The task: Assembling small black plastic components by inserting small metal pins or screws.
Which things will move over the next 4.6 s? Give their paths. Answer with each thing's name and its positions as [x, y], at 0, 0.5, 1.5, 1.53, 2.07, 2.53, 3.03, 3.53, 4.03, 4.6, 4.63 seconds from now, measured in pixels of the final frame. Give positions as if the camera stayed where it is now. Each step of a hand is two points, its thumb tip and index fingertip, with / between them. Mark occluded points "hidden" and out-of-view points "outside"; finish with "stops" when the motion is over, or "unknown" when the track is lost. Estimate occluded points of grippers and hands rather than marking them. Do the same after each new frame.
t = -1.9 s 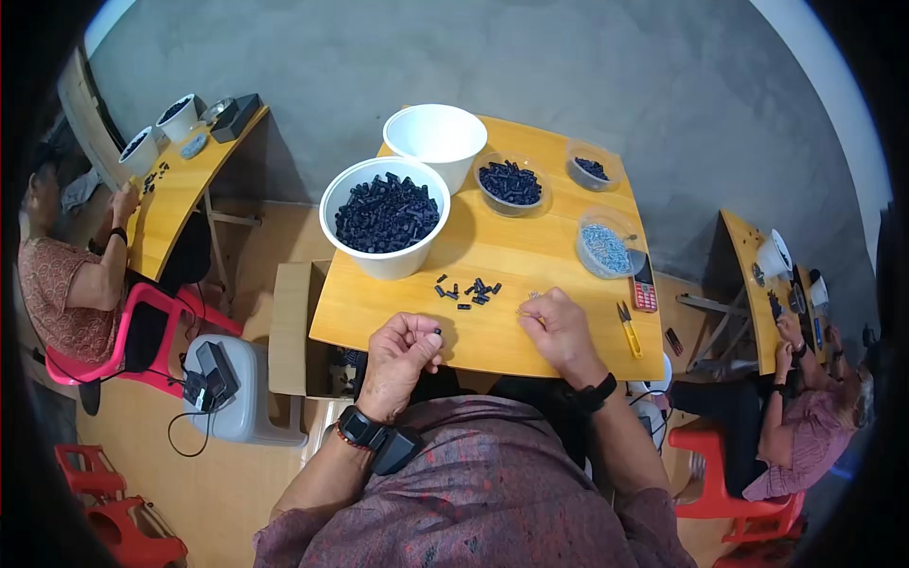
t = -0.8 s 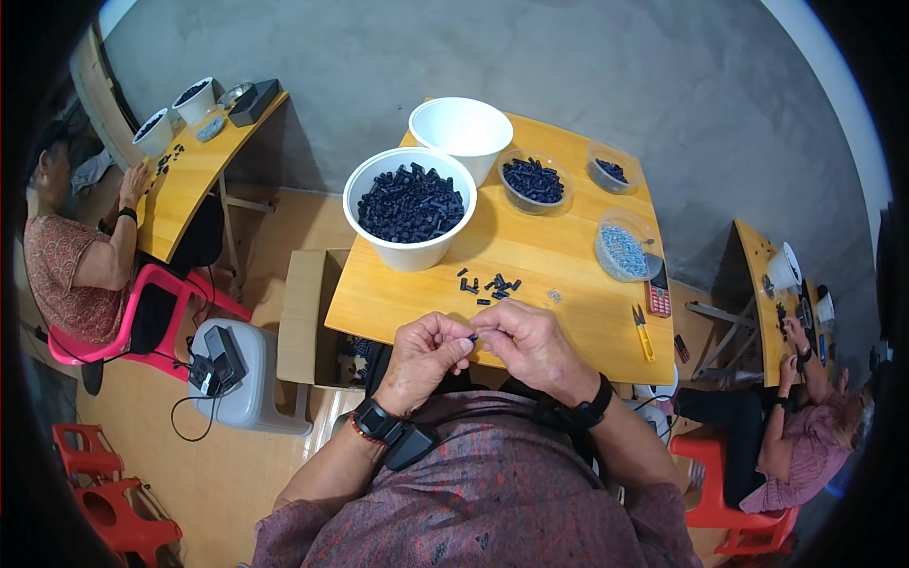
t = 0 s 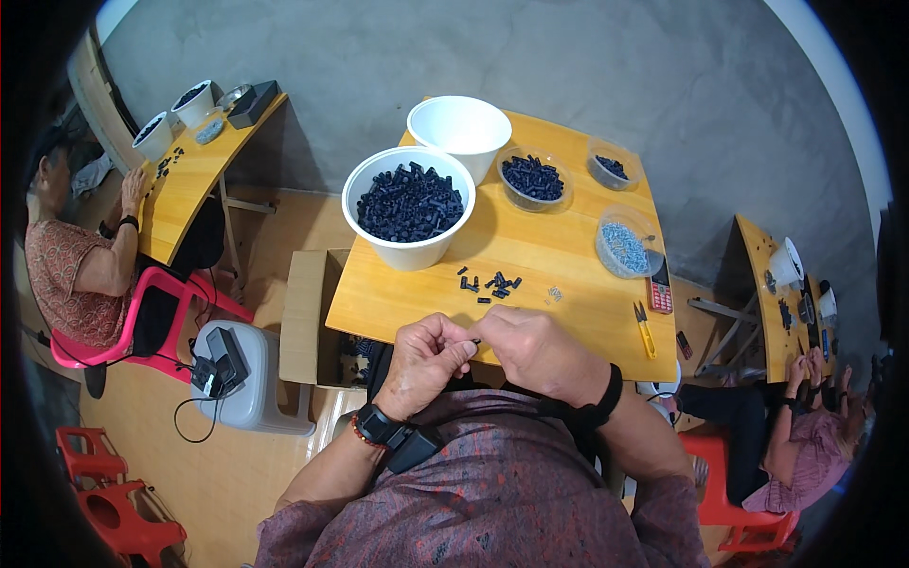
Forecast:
small black plastic sleeve: [474, 342] [473, 336] [440, 313] [438, 312] [436, 309] [464, 327] [467, 327] [468, 326] [463, 326] stops
small black plastic insert: hidden hidden hidden hidden [491, 294] [478, 316] [472, 321] [472, 323] [466, 324] hidden hidden
small black plastic tube: [462, 270] [462, 270] [461, 272] [460, 272] [453, 272] [479, 260] [508, 250] [550, 235] [592, 217] [650, 238] [650, 238]
left hand: [472, 343]/[466, 343] [468, 340]/[466, 340] [436, 316]/[438, 310] [435, 315]/[437, 309] [434, 312]/[433, 308] [461, 329]/[462, 324] [463, 329]/[465, 324] [463, 330]/[464, 325] [460, 330]/[459, 329] stops
right hand: [493, 349]/[479, 338] [490, 338]/[486, 332] [477, 269]/[469, 265] [476, 270]/[467, 267] [498, 299]/[494, 294] [487, 317]/[482, 309] [480, 316]/[476, 310] [481, 318]/[476, 313] [473, 319]/[469, 316] [468, 328]/[462, 323] [469, 329]/[461, 323]

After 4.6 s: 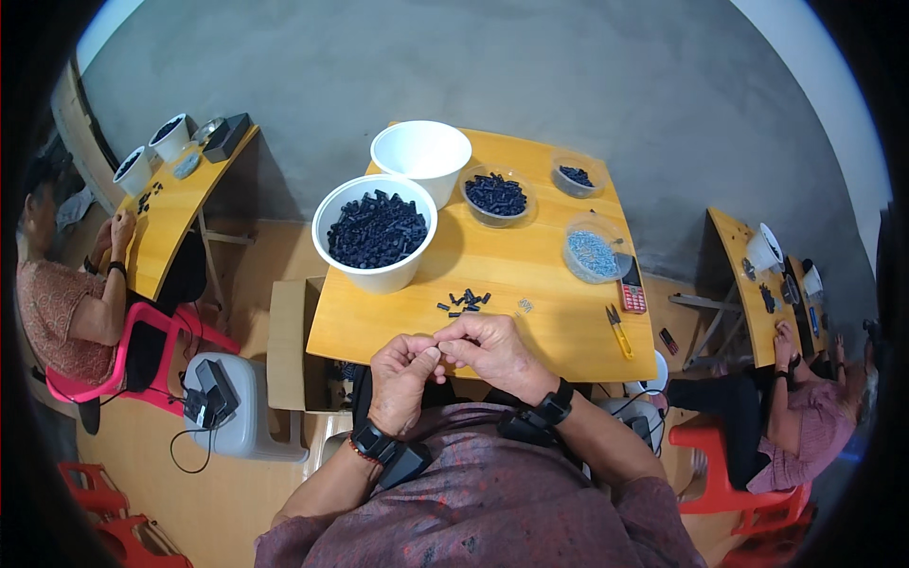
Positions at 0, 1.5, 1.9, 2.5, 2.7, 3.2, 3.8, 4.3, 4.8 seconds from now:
small black plastic sleeve: [436, 346] hidden [453, 355] [451, 356] [455, 358] [451, 356] stops
left hand: [434, 349]/[434, 348] [434, 355]/[439, 356] [445, 358]/[451, 349] [448, 361]/[446, 354] [451, 362]/[448, 355] [447, 362]/[440, 360] [446, 353]/[440, 350] stops
right hand: [443, 346]/[436, 341] [455, 351]/[450, 345] [463, 347]/[461, 344] [460, 348]/[455, 347] [463, 350]/[458, 349] [459, 350]/[454, 349] [460, 342]/[456, 337] stops

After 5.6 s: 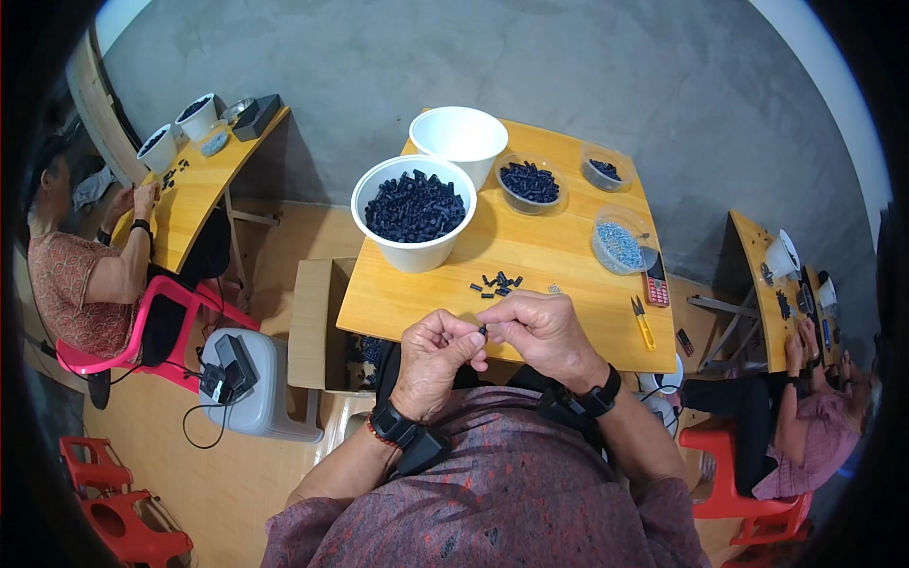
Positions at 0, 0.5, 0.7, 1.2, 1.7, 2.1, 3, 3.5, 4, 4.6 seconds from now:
right hand: [494, 323]/[485, 317] [497, 328]/[488, 319] [497, 324]/[489, 314] [496, 321]/[488, 308] [495, 321]/[488, 312] [497, 323]/[487, 320] [493, 328]/[487, 317] [490, 333]/[485, 322] [482, 350]/[482, 325] [483, 351]/[479, 327]

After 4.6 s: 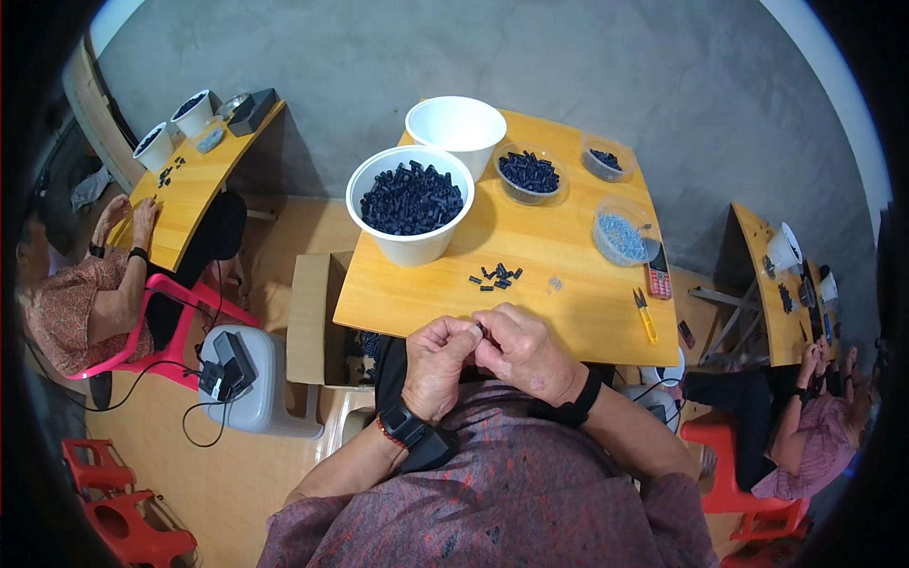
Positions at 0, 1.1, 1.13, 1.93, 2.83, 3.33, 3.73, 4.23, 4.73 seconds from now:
small black plastic sleeve: hidden hidden hidden [489, 350] [474, 322] [479, 323] stops
left hand: [474, 330]/[478, 333] [312, 300]/[304, 301] [312, 299]/[302, 300] [485, 348]/[480, 343] [463, 319]/[471, 318] [465, 319]/[476, 320] [469, 324]/[478, 322] [478, 330]/[478, 327] [481, 331]/[477, 327]
right hand: [482, 345]/[478, 321] [498, 294]/[495, 286] [498, 295]/[495, 287] [495, 349]/[490, 343] [513, 309]/[516, 309] [494, 313]/[491, 306] [493, 317]/[486, 314] stops

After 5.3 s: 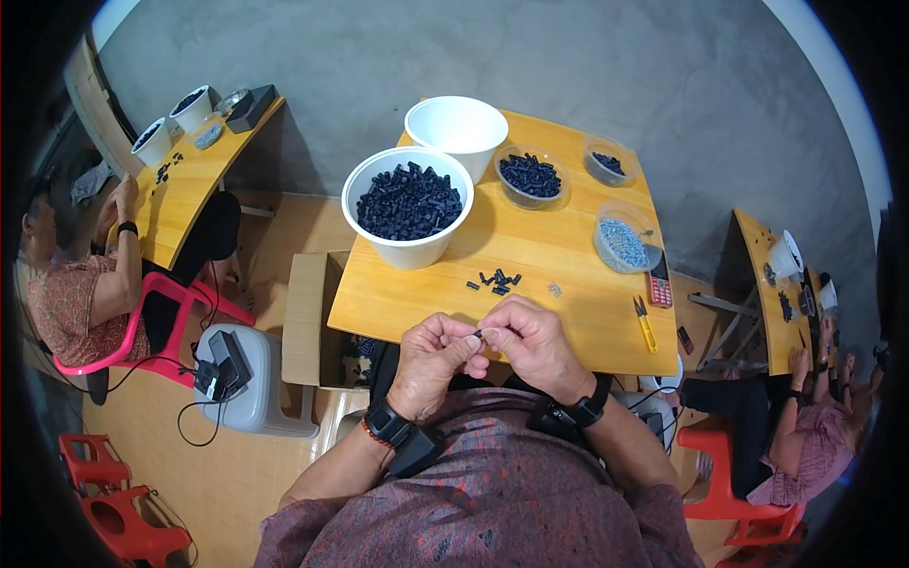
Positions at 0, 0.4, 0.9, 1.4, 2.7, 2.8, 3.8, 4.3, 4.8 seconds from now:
small black plastic sleeve: [477, 334] [481, 336] [470, 326] [444, 311] [480, 334] [480, 334] [477, 338] [474, 337] [471, 328]
left hand: [472, 338]/[470, 334] [475, 339]/[475, 336] [466, 331]/[464, 328] [441, 313]/[439, 308] [474, 336]/[476, 332] [473, 336]/[476, 332] [475, 340]/[473, 338] [474, 340]/[472, 336] [460, 330]/[467, 332]
right hand: [486, 329]/[487, 331] [494, 336]/[486, 332] [491, 315]/[491, 314] [485, 274]/[492, 276] [496, 331]/[492, 324] [495, 332]/[491, 324] [486, 335]/[482, 330] [485, 336]/[476, 327] [479, 338]/[476, 306]

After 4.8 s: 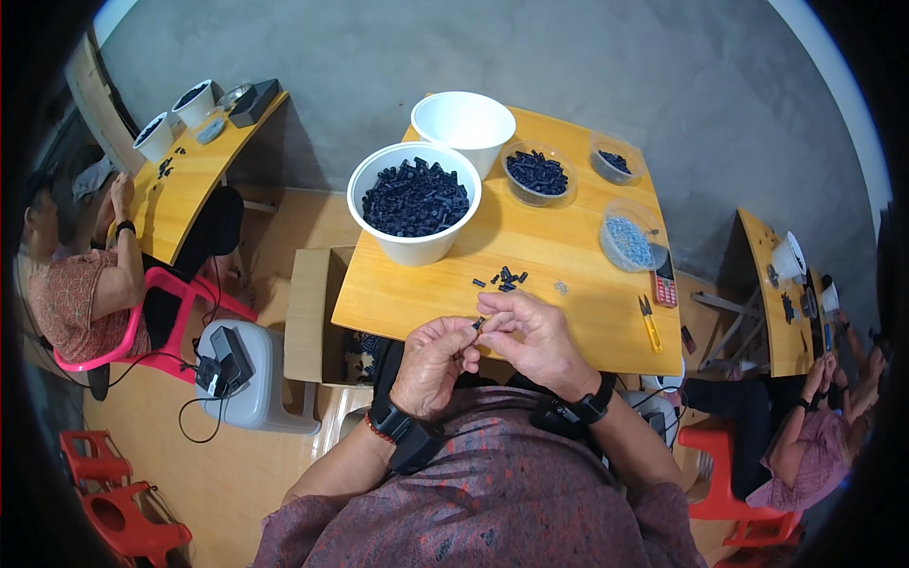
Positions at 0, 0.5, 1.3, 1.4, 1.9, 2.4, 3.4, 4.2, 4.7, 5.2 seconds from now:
small black plastic sleeve: [479, 283] [479, 283] [479, 283] [479, 283] [485, 298] [493, 344] [475, 329] [485, 332] stops
left hand: [465, 327]/[472, 329] [471, 330]/[481, 333] [433, 316]/[437, 322] [369, 293]/[367, 295] [322, 296]/[314, 298] [490, 351]/[484, 345] [470, 329]/[473, 327] [476, 332]/[479, 330] [483, 338]/[478, 339] [482, 338]/[475, 339]
right hand: [484, 335]/[481, 303] [482, 350]/[496, 338] [479, 332]/[480, 311] [489, 302]/[489, 281] [492, 303]/[490, 299] [500, 347]/[495, 340] [563, 304]/[564, 305] [497, 334]/[493, 330] [498, 343]/[492, 331] [497, 342]/[497, 341]

